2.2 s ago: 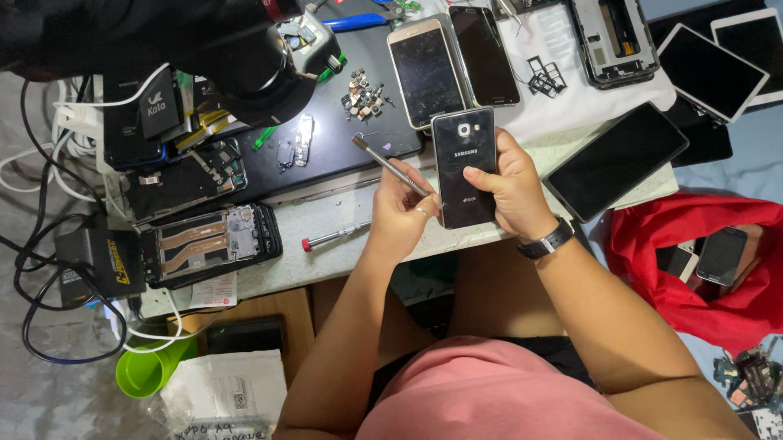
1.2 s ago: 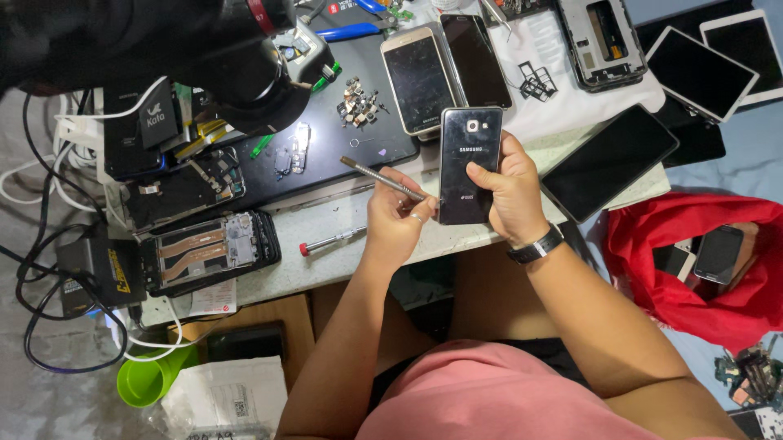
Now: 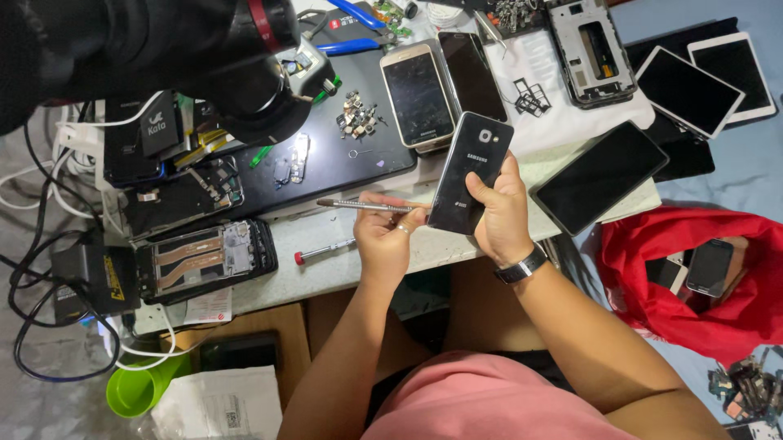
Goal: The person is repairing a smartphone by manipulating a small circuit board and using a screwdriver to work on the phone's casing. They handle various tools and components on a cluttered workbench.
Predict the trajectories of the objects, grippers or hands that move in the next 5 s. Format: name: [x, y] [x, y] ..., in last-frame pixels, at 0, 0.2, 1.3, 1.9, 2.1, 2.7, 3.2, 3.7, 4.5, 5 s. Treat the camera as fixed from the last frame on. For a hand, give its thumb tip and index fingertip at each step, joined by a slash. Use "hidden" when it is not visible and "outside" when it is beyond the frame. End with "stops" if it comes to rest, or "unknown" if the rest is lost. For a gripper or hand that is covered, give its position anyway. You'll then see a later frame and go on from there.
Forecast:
black Samsung smartphone: [470, 174] [470, 173] [467, 190] [468, 205] [472, 203] [479, 202] stops
thick metal pry knife: [369, 205] [367, 207] [419, 212] [409, 196] [396, 199] [420, 193] [439, 182] [447, 150] [446, 177] [444, 173]
silver screwdriver with red cap: [330, 249] [330, 249] [330, 249] [330, 249] [330, 249] [330, 249] [330, 249] [339, 247] [342, 229] [344, 216]
left hand: [420, 210]/[398, 203] [417, 209]/[395, 201] [434, 225]/[430, 213] [432, 211]/[423, 200] [430, 212]/[417, 199] [436, 207]/[435, 197] [446, 203]/[444, 171] [350, 252]/[352, 241] [341, 215]/[342, 214] [338, 221]/[344, 205]
right hand: [469, 173]/[481, 141] [468, 176]/[484, 142] [458, 218]/[456, 182] [443, 218]/[446, 197] [443, 217]/[446, 195] [445, 215]/[448, 194] stops

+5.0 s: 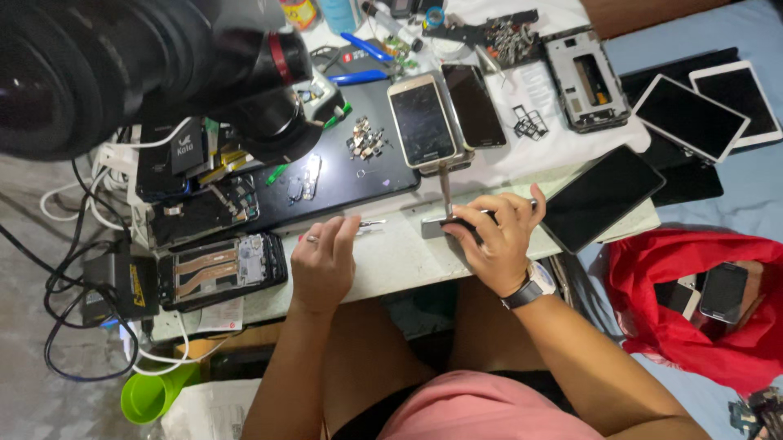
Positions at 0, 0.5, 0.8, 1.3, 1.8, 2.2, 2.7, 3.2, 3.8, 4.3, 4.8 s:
black Samsung smartphone: [480, 220] [477, 217] [478, 217] [468, 212] [468, 210] [467, 205] stops
thick metal pry knife: [445, 191] [443, 185] [438, 177] [443, 198] [481, 190] [477, 173] [479, 169] [478, 169] [476, 172] stops
thin flat metal spudger: hidden [386, 230] [394, 236] [394, 227] [397, 223] [372, 235] [386, 213] [400, 229] [422, 203] stops
silver screwdriver with red cap: [351, 230] [335, 239] stops
left hand: [346, 234]/[351, 219] [400, 232]/[377, 218] [415, 234]/[394, 231] [418, 227]/[401, 224] [412, 222]/[396, 218] [394, 226]/[375, 219] [407, 208]/[390, 206] [423, 215]/[413, 214] [427, 207]/[425, 197] stops
right hand: [446, 227]/[454, 212] [444, 227]/[452, 207] [456, 220]/[448, 204] [432, 215]/[439, 203] [443, 207]/[451, 202] [442, 196]/[450, 192] stops

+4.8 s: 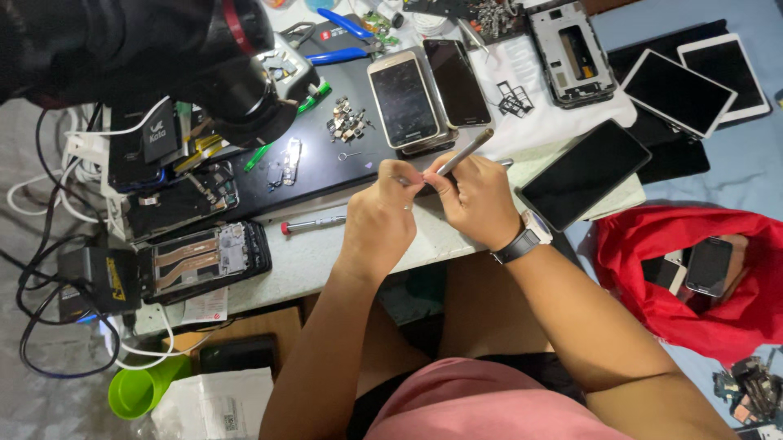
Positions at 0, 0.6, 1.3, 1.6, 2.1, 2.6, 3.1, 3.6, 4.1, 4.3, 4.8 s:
thin flat metal spudger: [407, 181] [397, 174] [403, 181] [401, 172] [403, 165] [382, 195] [407, 213] [407, 183] [375, 183] [350, 178] [344, 175]
left hand: [416, 182]/[408, 174] [411, 179]/[401, 166] [405, 189]/[403, 174] [412, 182]/[404, 169] [414, 178]/[404, 167] [399, 193]/[390, 187] [405, 203]/[411, 198] [402, 192]/[413, 178] [398, 179]/[385, 169] [380, 171]/[361, 168] [382, 178]/[343, 158]

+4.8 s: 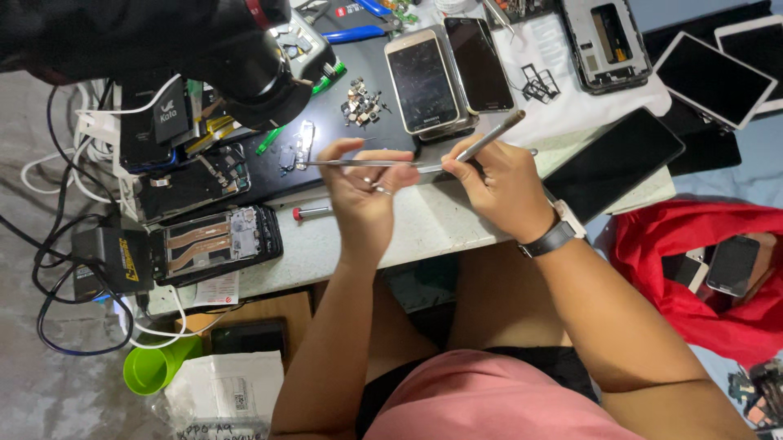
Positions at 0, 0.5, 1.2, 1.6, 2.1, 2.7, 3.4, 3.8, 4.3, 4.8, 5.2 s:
black Samsung smartphone: [476, 166] [479, 168] [479, 171] [480, 168] [483, 167] [495, 174] [498, 170] [497, 170] [495, 168] [497, 168] [500, 158]
thick metal pry knife: [486, 139] [502, 136] [504, 136] [503, 136] [506, 135] [500, 153] [501, 156] [508, 151] [507, 148] [509, 154] [505, 126]
thin flat metal spudger: [362, 163] [396, 179] [402, 175] [413, 175] [414, 164] [426, 181] [425, 181] [420, 180] [425, 166] [427, 181] [437, 154]
left hand: [401, 166]/[362, 144] [423, 174]/[400, 165] [428, 174]/[404, 163] [431, 175]/[418, 163] [434, 168]/[424, 157] [445, 180]/[435, 169] [446, 175]/[435, 170] [441, 175]/[431, 169] [440, 172]/[432, 162] [439, 180]/[441, 173] [449, 159]/[443, 154]
right hand: [447, 162]/[456, 157] [456, 157]/[459, 152] [459, 159]/[462, 154] [457, 158]/[463, 155] [459, 156]/[465, 153] [461, 176]/[466, 165] [460, 174]/[468, 167] [461, 174]/[467, 167] [461, 172]/[467, 166] [463, 170]/[468, 162] [460, 157]/[468, 152]

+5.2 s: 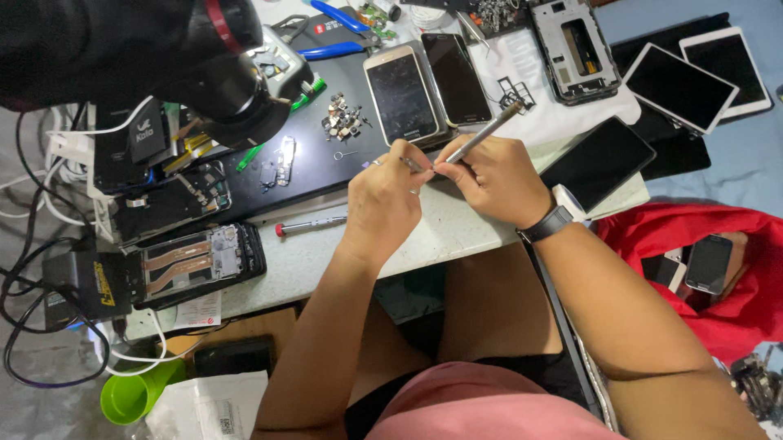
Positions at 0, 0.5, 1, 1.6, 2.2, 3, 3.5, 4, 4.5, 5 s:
black Samsung smartphone: [477, 167] [478, 165] [468, 163] [469, 165] [470, 166] [471, 166] [469, 163] [466, 164] [460, 165] [456, 163]
thick metal pry knife: [480, 136] [482, 134] [480, 131] [483, 132] [477, 129] [476, 129] [480, 135] [476, 133] [453, 139] [452, 134]
thin flat metal spudger: [415, 165] [406, 165] [388, 174] [402, 160] [409, 158] [410, 158] [397, 144] [386, 168] [388, 167] [374, 173]
left hand: [427, 169]/[420, 165] [424, 167]/[412, 162] [406, 173]/[394, 164] [415, 170]/[410, 160] [417, 170]/[413, 160] [417, 169]/[413, 160] [411, 163]/[403, 148] [407, 172]/[392, 163] [408, 176]/[393, 163] [397, 175]/[380, 162]
right hand: [438, 167]/[445, 162] [438, 165]/[445, 160] [438, 162]/[444, 157] [439, 162]/[445, 158] [438, 162]/[443, 158] [438, 162]/[442, 158] [439, 163]/[445, 160] [437, 163]/[444, 161] [424, 169]/[425, 166] [418, 164]/[419, 165]

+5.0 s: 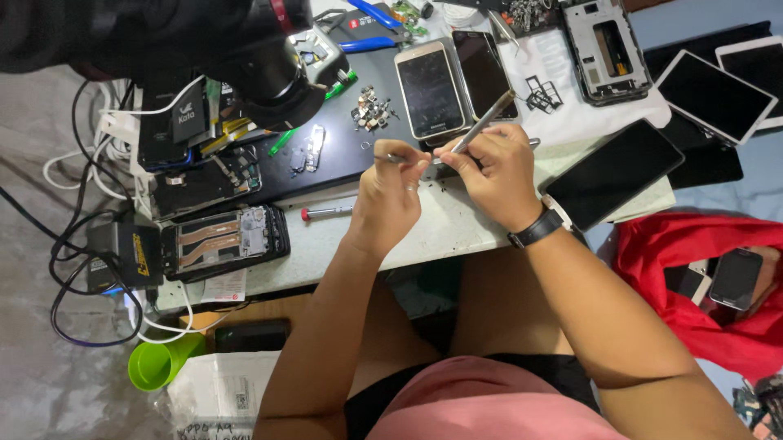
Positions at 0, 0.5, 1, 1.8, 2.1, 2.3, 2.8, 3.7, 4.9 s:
thick metal pry knife: [480, 125] [481, 129] [479, 130] [479, 134] [479, 134] [483, 134] [478, 131] [492, 140] [491, 148]
thin flat metal spudger: [400, 159] [421, 188] [415, 154] [421, 176] [420, 156] [423, 157] [416, 147] [393, 180] [390, 185]
left hand: [421, 163]/[406, 148] [426, 177]/[431, 173] [424, 166]/[426, 157] [422, 178]/[427, 165] [425, 167]/[424, 153] [428, 164]/[428, 152] [430, 157]/[424, 149] [418, 176]/[410, 174] [427, 182]/[411, 174]
right hand: [443, 153]/[444, 154] [444, 156]/[442, 159] [442, 158]/[442, 157] [443, 158]/[443, 158] [441, 160]/[441, 157] [442, 158]/[443, 156] [442, 158]/[442, 157] [447, 170]/[449, 162] [444, 171]/[449, 169]

